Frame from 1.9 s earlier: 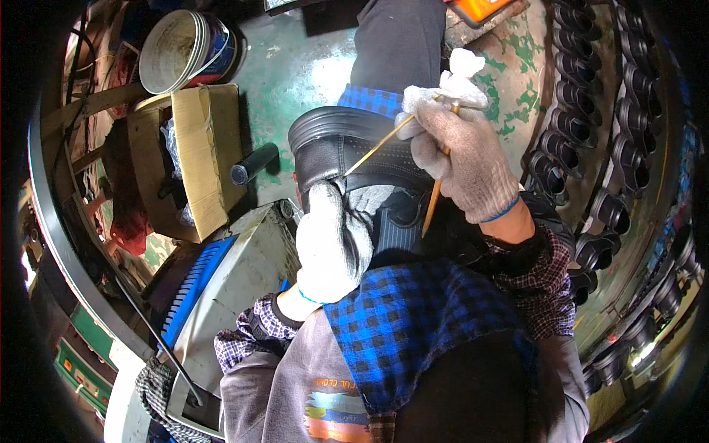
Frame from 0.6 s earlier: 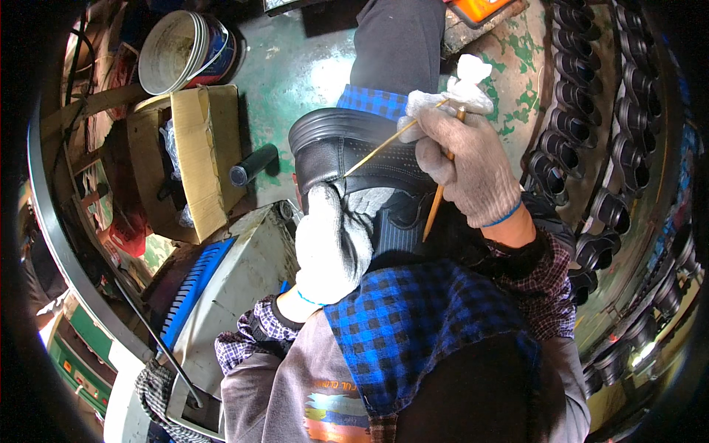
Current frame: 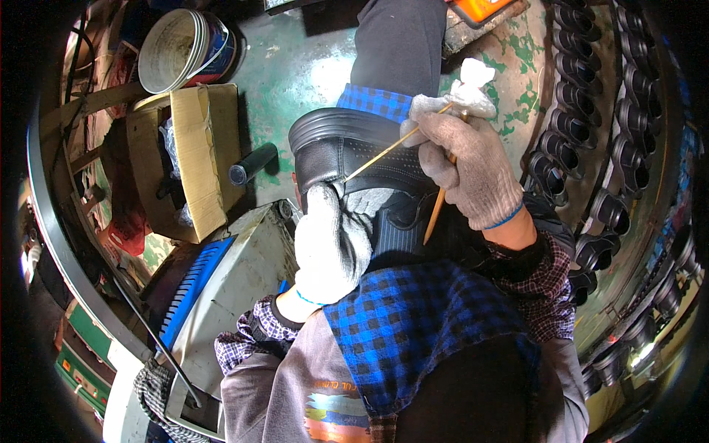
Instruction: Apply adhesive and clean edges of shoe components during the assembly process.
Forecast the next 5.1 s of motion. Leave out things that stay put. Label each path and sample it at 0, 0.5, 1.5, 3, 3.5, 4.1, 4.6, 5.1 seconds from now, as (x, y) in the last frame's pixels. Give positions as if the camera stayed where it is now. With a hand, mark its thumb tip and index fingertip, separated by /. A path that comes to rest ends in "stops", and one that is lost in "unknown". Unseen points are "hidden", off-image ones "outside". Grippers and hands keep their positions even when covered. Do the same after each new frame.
black leather shoe: (360, 156) (359, 156) (359, 156) (359, 156) (360, 156) (359, 157) (373, 145) (388, 150)
thin wooden applicator stick: (392, 146) (388, 146) (389, 143) (389, 148) (391, 155) (391, 154) (340, 36) outside
white wiping cloth: (473, 89) (470, 88) (472, 89) (473, 93) (472, 93) (471, 91) (524, 92) outside
orange pointed wooden tool: (440, 202) (437, 202) (436, 201) (435, 203) (439, 204) (437, 203) (479, 198) outside
left hand: (351, 217)/(332, 183) (349, 217)/(331, 184) (348, 215)/(331, 182) (347, 216)/(330, 183) (346, 215)/(329, 183) (342, 212)/(331, 182) (344, 166)/(359, 145) (395, 223)/(412, 158)
right hand: (429, 112)/(416, 138) (428, 111)/(412, 138) (430, 105)/(414, 131) (430, 111)/(412, 133) (430, 117)/(412, 132) (429, 118)/(413, 133) (515, 106)/(505, 97) outside

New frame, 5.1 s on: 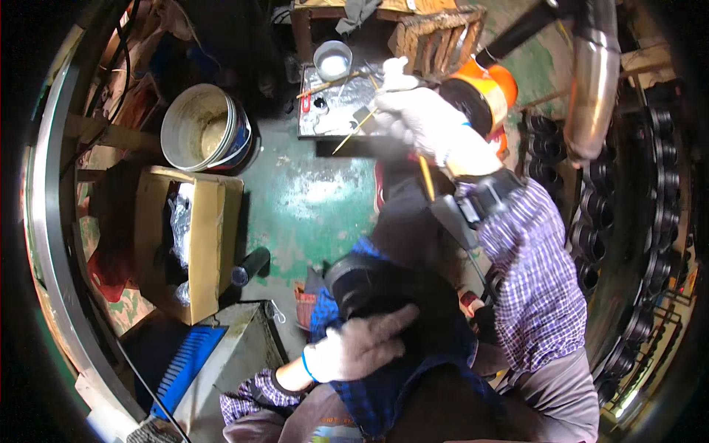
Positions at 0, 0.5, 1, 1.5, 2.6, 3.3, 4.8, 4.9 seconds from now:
black leather shoe: (385, 290) (381, 294) (378, 291) (383, 290) (383, 290) (383, 290) (419, 299) (407, 293)
thin wooden applicator stick: (354, 131) hidden hidden hidden (325, 114) hidden hidden hidden
white wiping cloth: (395, 75) (352, 98) (338, 109) (328, 122) (331, 83) (313, 111) (486, 309) (485, 300)
orange pointed wooden tool: (427, 177) (373, 153) hidden hidden hidden (385, 99) hidden (458, 355)
left hand: (401, 349)/(412, 308) (321, 350)/(351, 327) (312, 333)/(337, 316) (290, 246)/(300, 230) (316, 125)/(304, 108) (297, 194)/(287, 176) (374, 326)/(384, 302) (366, 320)/(378, 307)
right hand: (385, 99)/(385, 106) (347, 120)/(350, 119) (341, 118)/(347, 119) (349, 113)/(350, 115) (337, 99)/(333, 93) (335, 109)/(335, 106) (466, 320)/(461, 304) (468, 313)/(462, 298)

